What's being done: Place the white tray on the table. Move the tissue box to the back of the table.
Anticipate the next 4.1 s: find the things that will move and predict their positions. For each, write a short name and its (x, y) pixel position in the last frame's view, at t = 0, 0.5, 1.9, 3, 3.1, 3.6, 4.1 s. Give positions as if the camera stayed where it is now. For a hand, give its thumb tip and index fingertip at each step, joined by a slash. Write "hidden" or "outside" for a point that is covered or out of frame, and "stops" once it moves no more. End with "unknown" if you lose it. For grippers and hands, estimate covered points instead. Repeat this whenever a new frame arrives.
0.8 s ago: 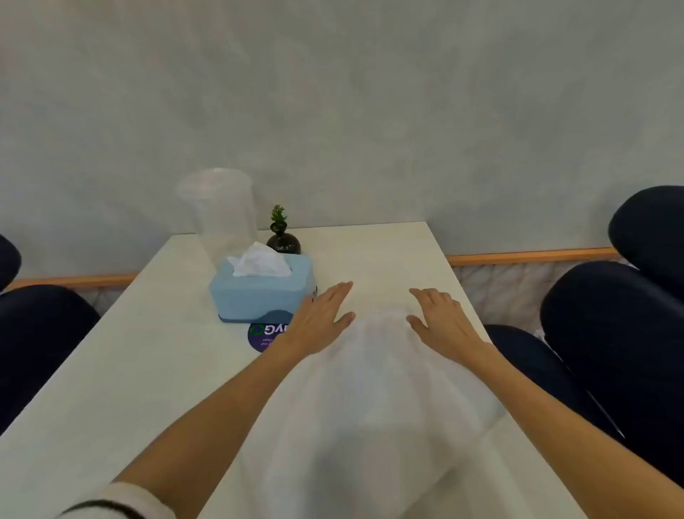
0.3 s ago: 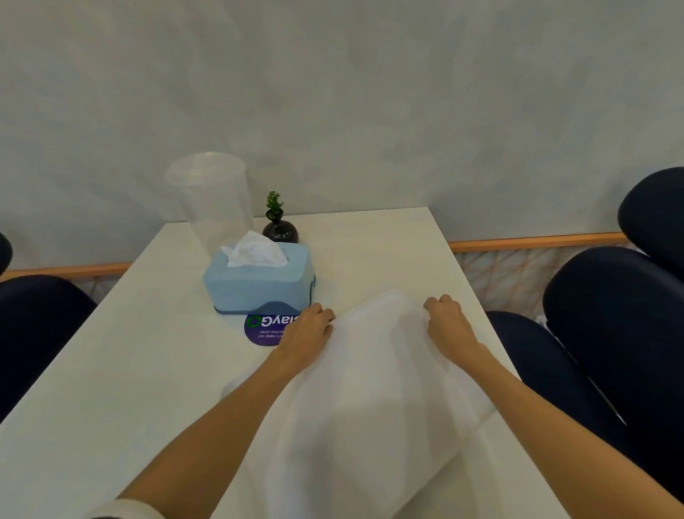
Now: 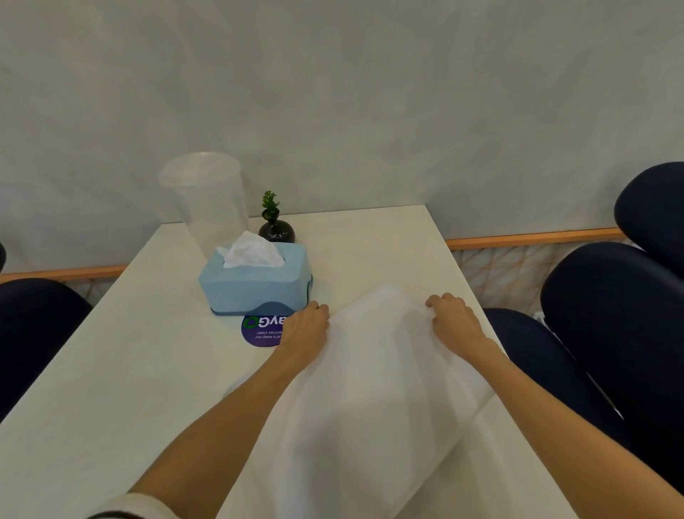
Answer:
white plastic tray: (363, 396) (373, 391) (407, 351) (414, 345) stops
light blue tissue box: (256, 278) (256, 278) (256, 278) (259, 278) (260, 275) (324, 217) (377, 214)
left hand: (325, 315)/(321, 314) (316, 324)/(309, 317) (327, 319)/(320, 323) (209, 268)/(215, 281) (211, 266)/(213, 276) (285, 226)/(270, 218) (345, 209)/(339, 214)
right hand: (445, 313)/(432, 305) (465, 326)/(467, 319) (461, 301)/(462, 291) (288, 265)/(296, 277) (288, 265)/(296, 272) (363, 219)/(361, 214) (403, 208)/(403, 212)

